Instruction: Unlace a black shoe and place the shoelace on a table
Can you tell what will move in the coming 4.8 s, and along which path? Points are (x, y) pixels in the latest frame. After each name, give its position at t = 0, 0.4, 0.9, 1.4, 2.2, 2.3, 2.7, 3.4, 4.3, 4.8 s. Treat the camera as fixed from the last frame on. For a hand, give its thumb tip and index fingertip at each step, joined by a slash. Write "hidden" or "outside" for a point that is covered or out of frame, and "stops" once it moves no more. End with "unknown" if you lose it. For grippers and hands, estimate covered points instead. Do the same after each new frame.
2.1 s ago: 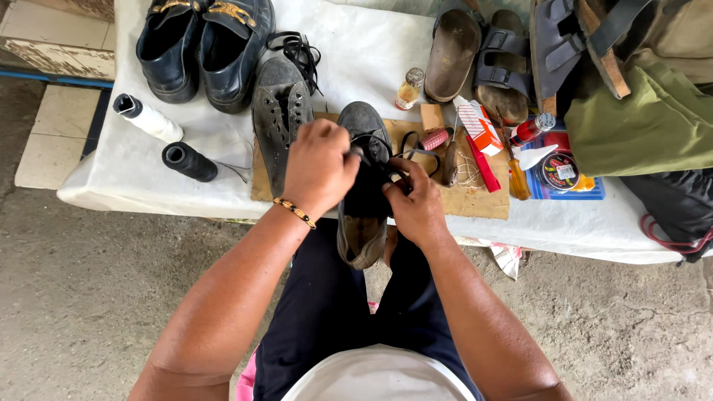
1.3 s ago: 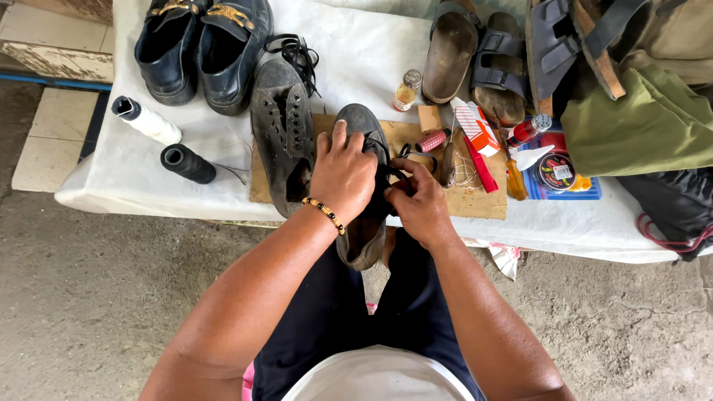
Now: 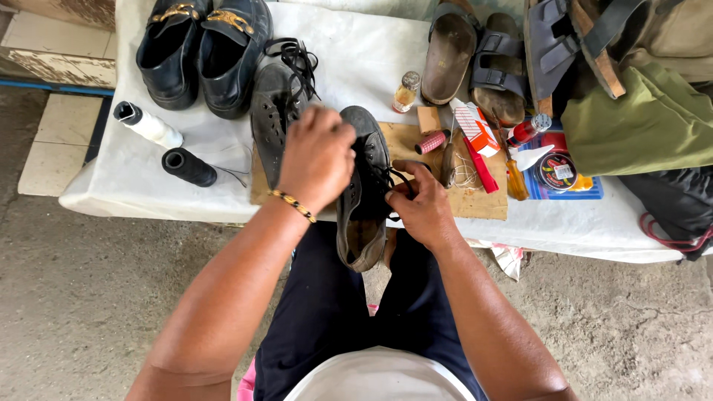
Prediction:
black shoelace: (373, 165) (373, 165) (361, 157) (355, 151) (340, 138) (332, 133) (366, 158) (344, 153) (330, 137) (327, 137)
left hand: (343, 150)/(342, 136) (347, 177)/(350, 160) (336, 156)/(338, 133) (320, 117)/(318, 110) (318, 104)/(307, 96) (295, 81)/(283, 81) (358, 163)/(355, 159) (323, 134)/(322, 118) (366, 204)/(349, 184) (330, 190)/(328, 175)
right hand: (390, 196)/(394, 167) (396, 195)/(396, 169) (392, 193)/(392, 168) (391, 195)/(390, 170) (390, 178)/(409, 147) (383, 181)/(402, 151) (385, 184)/(386, 184) (386, 189)/(386, 192) (369, 168)/(369, 154) (363, 167)/(369, 162)

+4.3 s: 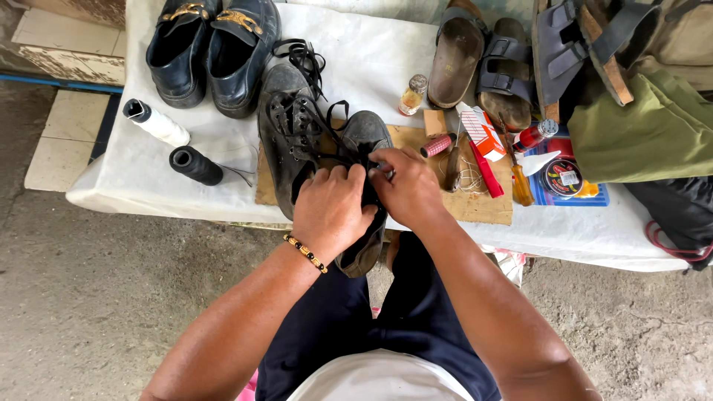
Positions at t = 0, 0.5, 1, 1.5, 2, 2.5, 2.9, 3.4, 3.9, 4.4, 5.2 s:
black shoelace: (338, 139) (334, 139) (335, 141) (346, 145) (369, 162) (348, 152) (352, 154) (347, 153) (350, 152) (339, 123) (333, 117)
left hand: (372, 207)/(355, 186) (336, 192)/(335, 177) (334, 191)/(332, 177) (337, 191)/(335, 176) (336, 191)/(332, 176) (335, 191)/(331, 177) (333, 190)/(329, 176) (334, 190)/(330, 177) (336, 187)/(332, 174) (364, 163)/(364, 159) (355, 156)/(360, 153)
right hand: (376, 171)/(375, 157) (369, 170)/(375, 165) (356, 176)/(358, 158) (402, 169)/(414, 141) (397, 171)/(398, 166) (356, 169)/(355, 160) (373, 181)/(371, 174) (354, 179)/(355, 169) (369, 192)/(376, 184) (380, 179)/(389, 166) (380, 178)/(387, 172)

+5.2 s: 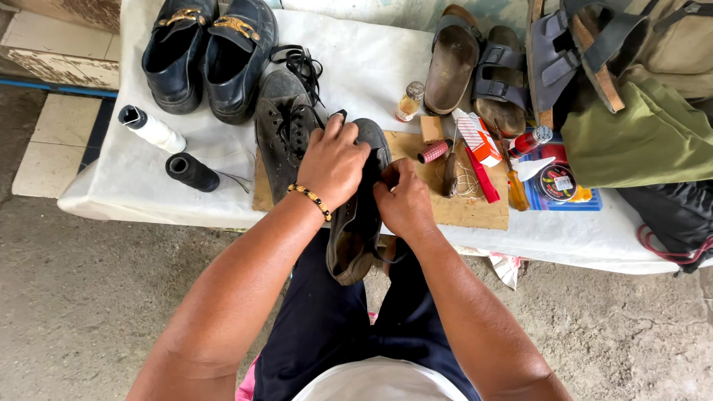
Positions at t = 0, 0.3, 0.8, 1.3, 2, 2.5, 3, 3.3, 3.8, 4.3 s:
black shoelace: (331, 123) (338, 129) (336, 132) (345, 136) (343, 123) (327, 119) (402, 184) (394, 190) (396, 180) (393, 213)
left hand: (353, 161)/(358, 158) (316, 121)/(308, 112) (312, 106)/(312, 102) (347, 136)/(344, 133) (339, 139)/(342, 134) (364, 180)/(355, 151) (351, 183)/(349, 143) (368, 184)/(394, 165) (428, 224)/(455, 221) (378, 194)/(393, 190)
right hand: (377, 184)/(385, 177) (378, 184)/(385, 179) (377, 187)/(387, 184) (377, 190)/(391, 182) (379, 191)/(390, 181) (367, 171)/(370, 165) (439, 196)/(428, 200) (411, 204)/(408, 204) (366, 192)/(378, 177) (390, 184)/(379, 200)

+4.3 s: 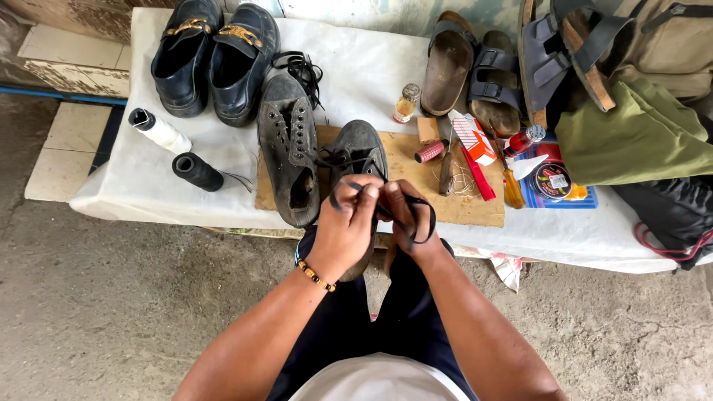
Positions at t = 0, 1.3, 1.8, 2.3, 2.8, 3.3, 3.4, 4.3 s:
black shoelace: (390, 207) (417, 234) (381, 223) (346, 174) (333, 183) (334, 141) (335, 123) (284, 66)
worn black canvas sneaker: (290, 150) (290, 150) (290, 150) (290, 150) (290, 150) (290, 150) (290, 150) (296, 172)
left hand: (375, 189)/(390, 185) (460, 261)/(446, 264) (351, 209)/(357, 195) (321, 178)/(338, 130) (334, 163)/(329, 188) (324, 146)/(329, 122) (304, 146)/(297, 124) (306, 246)/(290, 249)
right hand: (389, 182)/(379, 198) (354, 187)/(369, 154) (366, 198)/(373, 193) (340, 139)/(338, 146) (361, 205)/(348, 148) (343, 161)/(346, 162) (344, 130)/(347, 132) (279, 41)/(298, 33)

